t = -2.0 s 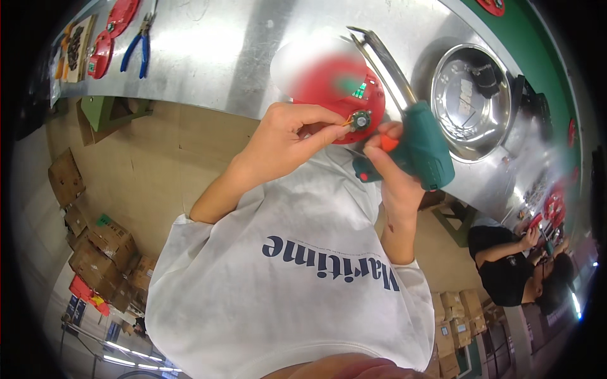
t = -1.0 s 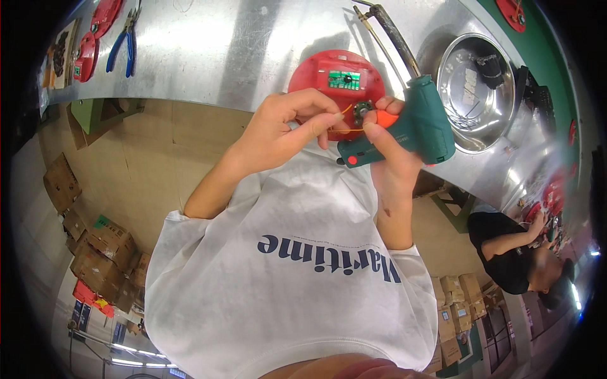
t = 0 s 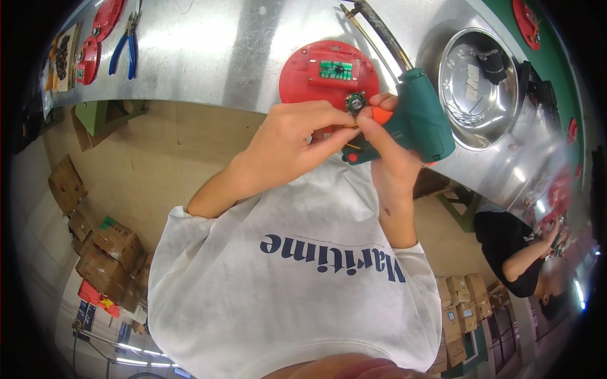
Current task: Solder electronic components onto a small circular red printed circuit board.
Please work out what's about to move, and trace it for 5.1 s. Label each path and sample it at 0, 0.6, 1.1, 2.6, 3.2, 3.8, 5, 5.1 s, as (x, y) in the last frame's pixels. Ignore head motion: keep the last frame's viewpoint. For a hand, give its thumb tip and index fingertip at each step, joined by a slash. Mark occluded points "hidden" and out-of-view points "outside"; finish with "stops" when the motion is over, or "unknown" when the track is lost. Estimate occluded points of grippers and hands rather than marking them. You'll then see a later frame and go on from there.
green soldering gun: (420, 114) (416, 111) (434, 132) (446, 175) (489, 200) (482, 200) (478, 196) (478, 197)
red disc with circuit board: (329, 82) (329, 82) (330, 86) (331, 84) (335, 82) outside hidden hidden
left hand: (345, 133)/(349, 124) (346, 131)/(350, 123) (327, 98)/(331, 89) (330, 90)/(329, 86) (325, 91)/(321, 88) outside (459, 113)/(472, 116) (449, 130)/(464, 130)
right hand: (361, 126)/(383, 98) (368, 120)/(380, 101) (400, 134)/(398, 121) (414, 179)/(413, 158) (475, 202)/(473, 184) (471, 201)/(468, 186) (468, 197)/(464, 181) (468, 194)/(464, 178)

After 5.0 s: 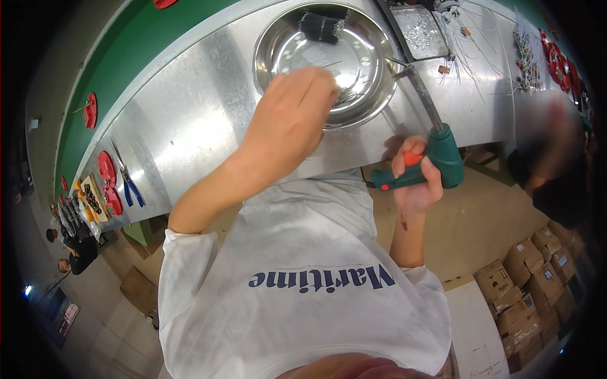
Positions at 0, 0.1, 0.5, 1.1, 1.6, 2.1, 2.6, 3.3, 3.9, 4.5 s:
green soldering gun: (443, 153) (437, 156) (378, 134) (400, 133) (386, 147) (337, 149) (290, 149) (289, 141) (287, 139) (345, 170)
red disc with circuit board: (90, 111) (90, 111) (90, 111) (96, 98) (184, 107) (232, 162) (240, 158) stops
left hand: (323, 102)/(332, 94) (319, 127)/(326, 116) (298, 165)/(302, 154) (97, 101)/(90, 111) (179, 112)/(171, 88) (256, 192)/(243, 172) (262, 189)/(261, 182) (261, 190)/(260, 183) (262, 188)/(258, 179) (249, 163)/(246, 160)
right hand: (429, 163)/(416, 149) (420, 162)/(408, 147) (327, 155)/(339, 125) (357, 152)/(370, 124) (342, 168)/(354, 138) (308, 184)/(307, 151) (268, 180)/(265, 155) (270, 179)/(266, 152) (269, 174)/(268, 152) (323, 192)/(323, 180)

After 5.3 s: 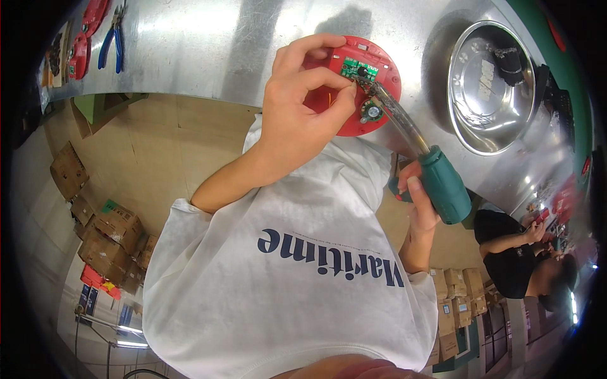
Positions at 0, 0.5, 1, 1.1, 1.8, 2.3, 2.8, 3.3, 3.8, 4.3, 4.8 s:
green soldering gun: (441, 182) (438, 185) (468, 202) (479, 209) (493, 212) (487, 208) (482, 203) (483, 204) (484, 202) (488, 207) (483, 160)
red disc with circuit board: (353, 85) (353, 85) (356, 84) (356, 84) (369, 87) hidden hidden hidden hidden hidden hidden
left hand: (348, 90)/(349, 88) (347, 89)/(347, 87) (346, 88)/(345, 87) (345, 88)/(344, 87) (330, 84)/(350, 48) (440, 29)/(464, 22) (453, 97)/(457, 100) (473, 112)/(480, 109) (469, 121)/(470, 116) (459, 150)/(459, 141) (413, 150)/(410, 135)
right hand: (412, 180)/(413, 161) (405, 180)/(408, 170) (448, 204)/(455, 172) (460, 210)/(468, 182) (481, 214)/(480, 196) (475, 208)/(474, 191) (472, 202)/(471, 184) (473, 202)/(470, 184) (475, 201)/(472, 183) (475, 199)/(475, 184) (433, 143)/(464, 125)

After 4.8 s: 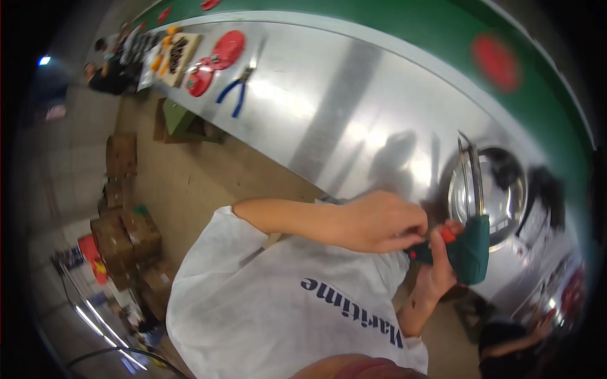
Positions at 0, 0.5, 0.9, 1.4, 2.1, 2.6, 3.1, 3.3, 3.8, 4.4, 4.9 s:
green soldering gun: (470, 246) (469, 231) (465, 232) (461, 246) (442, 242) (439, 223) (439, 219) (442, 218) (423, 202) (440, 220) (437, 217)
red disc with circuit board: (211, 4) (211, 4) (223, 2) (372, 109) (392, 185) stops
left hand: (416, 235)/(415, 224) (231, 12)/(222, 15) (219, 8)/(207, 9) (351, 103)/(372, 83) (376, 208)/(384, 203) (382, 219)/(390, 214) (386, 222)/(390, 216) (388, 223)/(393, 217) (376, 203)/(379, 196) (383, 222)/(389, 217) (386, 224)/(392, 221)
right hand: (433, 235)/(458, 221) (434, 227)/(456, 214) (423, 233)/(445, 221) (415, 243)/(437, 232) (398, 244)/(420, 227) (402, 218)/(420, 204) (403, 219)/(418, 207) (410, 217)/(418, 205) (392, 205)/(414, 186) (405, 220)/(415, 208) (405, 220)/(416, 207)

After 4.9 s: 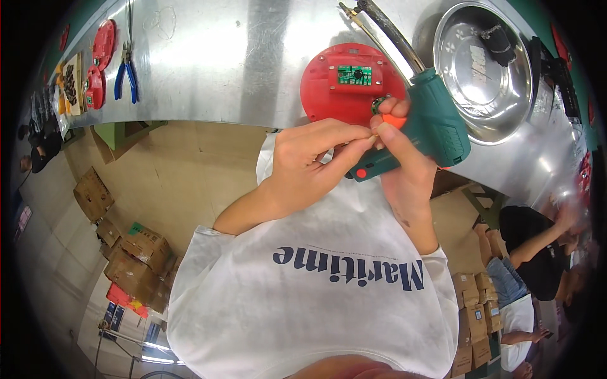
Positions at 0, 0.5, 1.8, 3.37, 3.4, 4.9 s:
green soldering gun: (432, 116) (437, 124) (469, 180) (504, 202) (504, 202) (481, 182)
left hand: (362, 142)/(368, 135) (355, 136)/(360, 129) (357, 98)/(356, 96) (353, 100)/(348, 98) (354, 100)/(348, 98) (334, 103)/(334, 96)
right hand: (388, 130)/(397, 107) (376, 134)/(397, 111) (433, 186)/(435, 173) (485, 203)/(484, 180) (485, 203)/(484, 182) (455, 190)/(454, 164)

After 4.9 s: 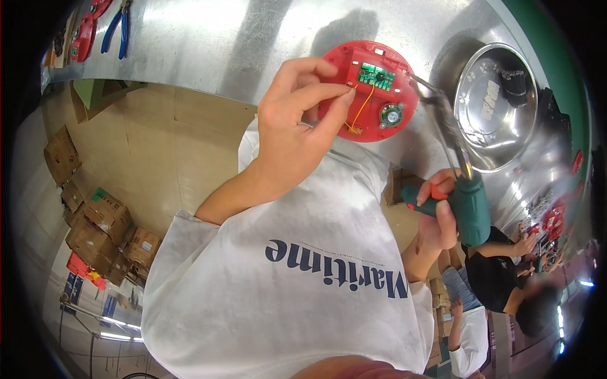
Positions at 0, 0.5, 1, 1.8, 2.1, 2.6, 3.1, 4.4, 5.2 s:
green soldering gun: (469, 206) (464, 196) (467, 192) (467, 198) (475, 202) (472, 213) (473, 214) (481, 222) (473, 214)
left hand: (346, 99)/(348, 92) (357, 99)/(360, 95) (358, 99)/(357, 98) (360, 97)/(359, 97) (359, 96)/(359, 96) (356, 94)/(353, 95) (382, 99)/(374, 50) unknown
right hand: (444, 208)/(446, 183) (428, 194)/(432, 177) (431, 192)/(434, 179) (425, 195)/(431, 183) (445, 204)/(450, 166) (451, 215)/(456, 188) (456, 213)/(461, 185) (477, 211)/(476, 196) (467, 211)/(466, 194)

